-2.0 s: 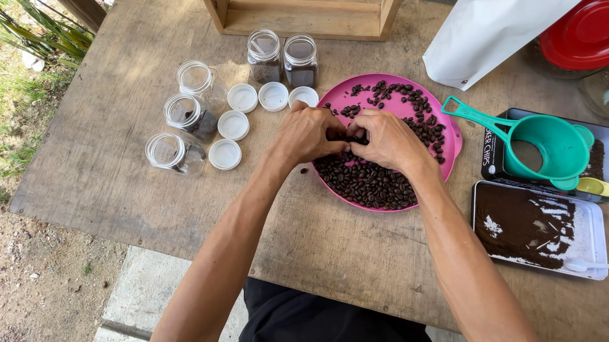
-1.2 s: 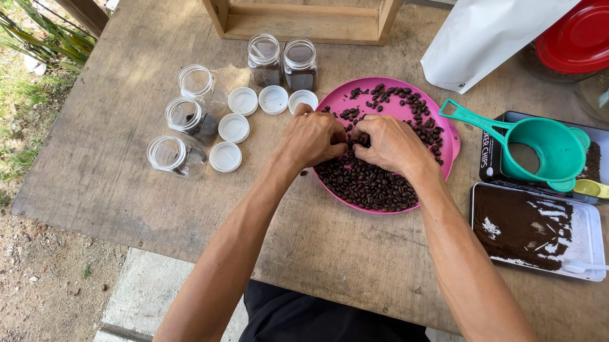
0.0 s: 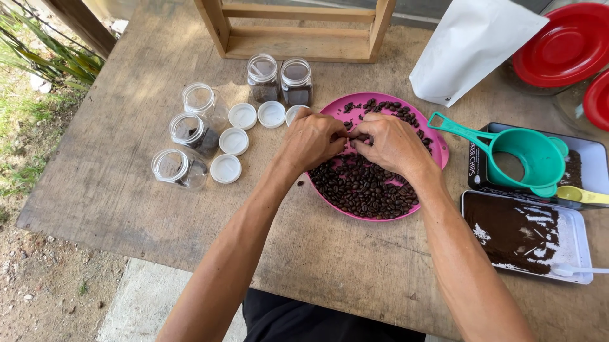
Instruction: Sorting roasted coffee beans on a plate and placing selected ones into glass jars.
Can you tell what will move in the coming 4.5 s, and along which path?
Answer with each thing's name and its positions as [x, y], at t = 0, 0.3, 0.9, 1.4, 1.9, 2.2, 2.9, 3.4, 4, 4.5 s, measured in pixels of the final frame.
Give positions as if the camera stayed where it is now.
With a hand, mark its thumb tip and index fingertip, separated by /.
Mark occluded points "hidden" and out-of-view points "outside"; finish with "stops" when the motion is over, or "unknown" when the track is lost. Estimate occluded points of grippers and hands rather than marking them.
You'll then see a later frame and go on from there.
pinch of roasted coffee beans: [348, 139] [358, 117] [301, 103] [251, 92] [169, 111] [158, 112] hidden hidden hidden hidden
left hand: [348, 141]/[340, 141] [357, 122]/[349, 122] [324, 105]/[324, 108] [245, 97]/[244, 98] [169, 115]/[164, 119] [158, 114]/[152, 118] [161, 114]/[158, 113] [175, 112]/[171, 112] [250, 106]/[248, 104] [292, 118]/[289, 115]
right hand: [351, 142]/[355, 140] [360, 124]/[365, 120] [332, 105]/[335, 102] [247, 103]/[253, 98] [169, 117]/[173, 113] [157, 115]/[162, 113] [162, 115]/[165, 111] [176, 115]/[177, 110] [252, 112]/[254, 104] [289, 123]/[293, 115]

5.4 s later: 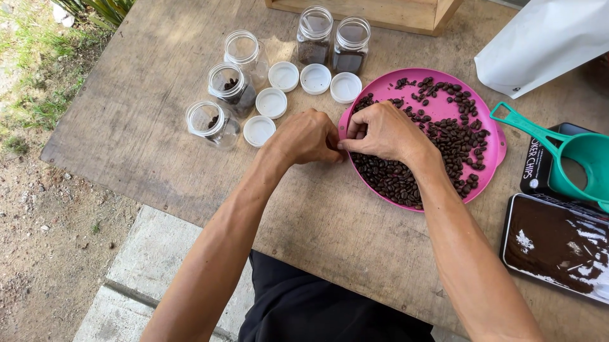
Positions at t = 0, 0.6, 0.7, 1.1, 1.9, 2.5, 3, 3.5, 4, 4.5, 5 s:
left hand: [337, 156]/[338, 148] [338, 151]/[338, 148] [339, 151]/[337, 149] [340, 131]/[340, 128] [315, 77]/[319, 68] [234, 75]/[232, 68] [210, 65]/[209, 61] [209, 60]/[208, 58] [226, 59]/[223, 47] [309, 68]/[312, 39] [406, 91]/[416, 60]
right hand: [340, 144]/[349, 143] [343, 146]/[351, 146] [345, 146]/[353, 145] [348, 127]/[359, 130] [320, 72]/[329, 74] [236, 75]/[233, 74] [210, 65]/[207, 65] [211, 63]/[210, 59] [233, 64]/[227, 51] [313, 78]/[310, 48] [405, 100]/[416, 68]

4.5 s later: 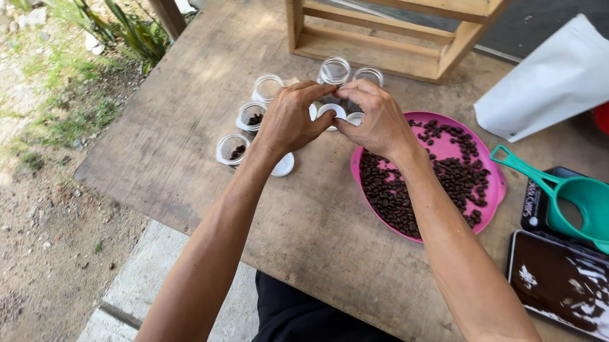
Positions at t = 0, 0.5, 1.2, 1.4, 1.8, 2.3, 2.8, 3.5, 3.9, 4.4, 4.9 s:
pinch of roasted coffee beans: hidden hidden hidden hidden hidden hidden hidden [443, 191] [451, 177] hidden hidden
left hand: [332, 113]/[336, 90] [416, 137]/[424, 112] [453, 163]/[466, 141] [449, 170]/[458, 151] [442, 181]/[443, 179] [438, 187]/[440, 184] [437, 184]/[434, 182] [437, 187]/[441, 186] [444, 174]/[449, 171] [450, 146]/[457, 142] [396, 128]/[403, 125]
right hand: [335, 121]/[334, 97] [414, 145]/[424, 119] [453, 172]/[464, 146] [455, 181]/[459, 162] [452, 191]/[452, 181] [446, 200]/[449, 191] [450, 200]/[453, 192] [449, 196]/[450, 187] [459, 186]/[462, 177] [481, 149]/[479, 141] [414, 129]/[411, 123]

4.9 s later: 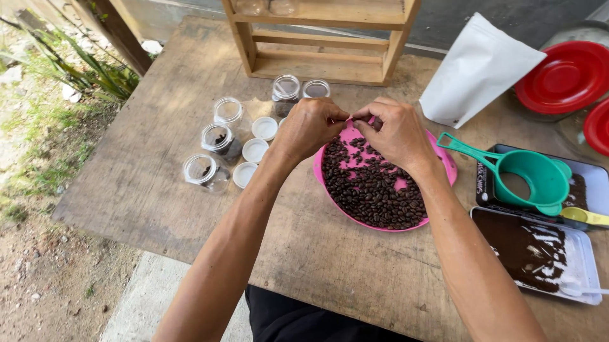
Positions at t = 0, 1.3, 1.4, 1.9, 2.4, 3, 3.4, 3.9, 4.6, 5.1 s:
pinch of roasted coffee beans: hidden [219, 116] [214, 117] [209, 108] hidden hidden hidden hidden hidden hidden
left hand: [344, 124]/[350, 121] [216, 121]/[218, 116] [211, 120]/[214, 114] [207, 112]/[211, 105] [210, 116]/[209, 106] [232, 113]/[233, 99] [288, 109]/[292, 93] [351, 113]/[357, 96] [368, 127]/[373, 115] [364, 144]/[362, 143]
right hand: [358, 122]/[355, 118] [223, 120]/[221, 117] [217, 119]/[216, 116] [211, 111]/[210, 108] [207, 114]/[207, 109] [236, 112]/[231, 101] [290, 110]/[288, 93] [353, 115]/[355, 98] [375, 128]/[375, 116] [368, 143]/[368, 137]

